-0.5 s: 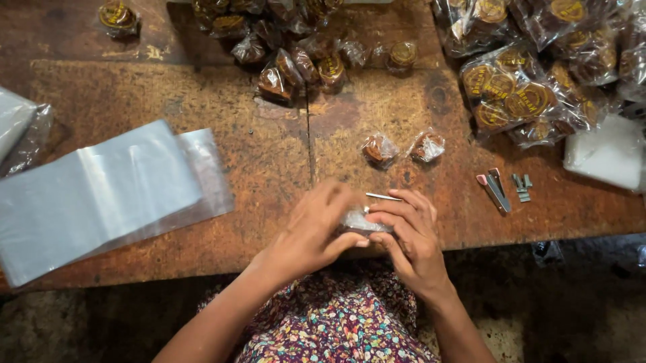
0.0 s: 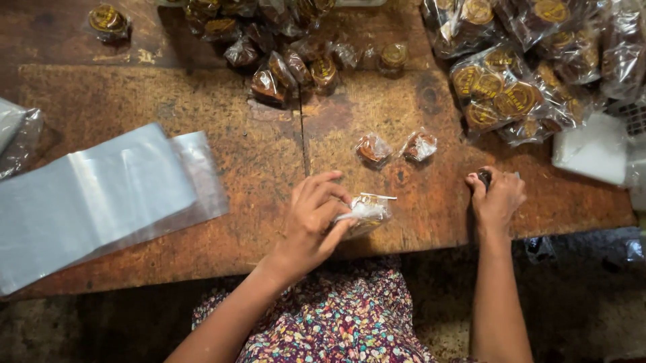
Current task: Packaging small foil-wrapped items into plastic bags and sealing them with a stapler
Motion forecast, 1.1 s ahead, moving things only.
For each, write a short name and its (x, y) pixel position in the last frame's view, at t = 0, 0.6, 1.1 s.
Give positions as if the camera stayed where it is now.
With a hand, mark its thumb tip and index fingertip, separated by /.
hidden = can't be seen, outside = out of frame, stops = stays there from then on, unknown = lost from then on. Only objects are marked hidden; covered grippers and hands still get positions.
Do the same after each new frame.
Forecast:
left hand: (356, 218)/(346, 216) (373, 225)/(368, 228) (369, 236)/(368, 226)
right hand: (470, 177)/(485, 172) (390, 231)/(390, 221) (376, 226)/(375, 216)

